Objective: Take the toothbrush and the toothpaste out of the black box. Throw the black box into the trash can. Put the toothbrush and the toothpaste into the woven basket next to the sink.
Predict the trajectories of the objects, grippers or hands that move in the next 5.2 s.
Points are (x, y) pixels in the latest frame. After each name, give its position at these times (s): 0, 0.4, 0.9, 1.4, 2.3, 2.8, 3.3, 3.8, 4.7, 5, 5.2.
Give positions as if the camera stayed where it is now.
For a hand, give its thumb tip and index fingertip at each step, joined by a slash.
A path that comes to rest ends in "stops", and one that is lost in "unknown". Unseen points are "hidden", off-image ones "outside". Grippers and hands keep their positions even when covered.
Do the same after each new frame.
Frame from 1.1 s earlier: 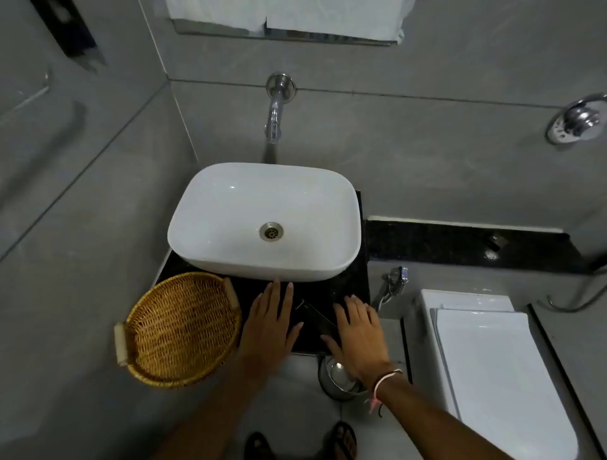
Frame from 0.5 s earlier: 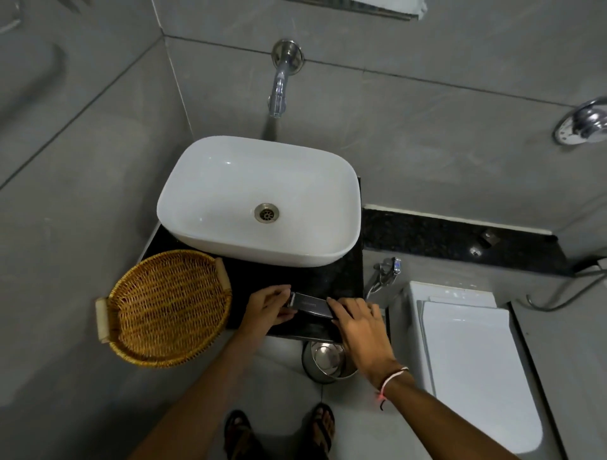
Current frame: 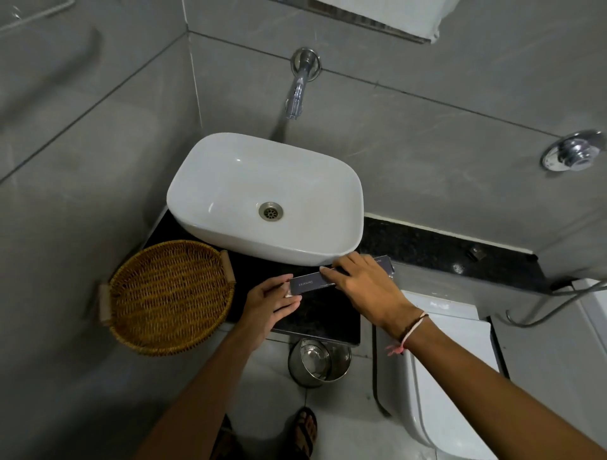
long black box: (338, 276) (336, 274) (335, 274) (318, 282) (371, 315) (400, 378) (362, 373) (344, 365) (317, 353) stops
white toothbrush: hidden hidden hidden hidden (295, 305) (321, 301) (364, 287) (360, 286) (352, 290) (281, 267) (243, 264)
small toothpaste tube with red cap: hidden hidden hidden (283, 301) (268, 295) (299, 296) (351, 293) (349, 290) (344, 284) (259, 243) (163, 231)
left hand: (288, 286)/(292, 278) (279, 276)/(296, 280) (283, 281)/(295, 286) (281, 278)/(297, 288) (282, 300)/(280, 290) (304, 299)/(310, 295) (358, 295)/(353, 285) (353, 293)/(351, 283) (344, 287)/(336, 270) (258, 247)/(252, 231) (163, 233)/(163, 215)
right hand: (343, 290)/(325, 265) (338, 284)/(323, 270) (338, 283)/(326, 268) (328, 281)/(319, 271) (376, 322)/(372, 304) (400, 392)/(410, 373) (369, 377)/(370, 373) (344, 376)/(350, 350) (361, 299)/(357, 282) (300, 288)/(302, 285) (249, 282)/(255, 283)

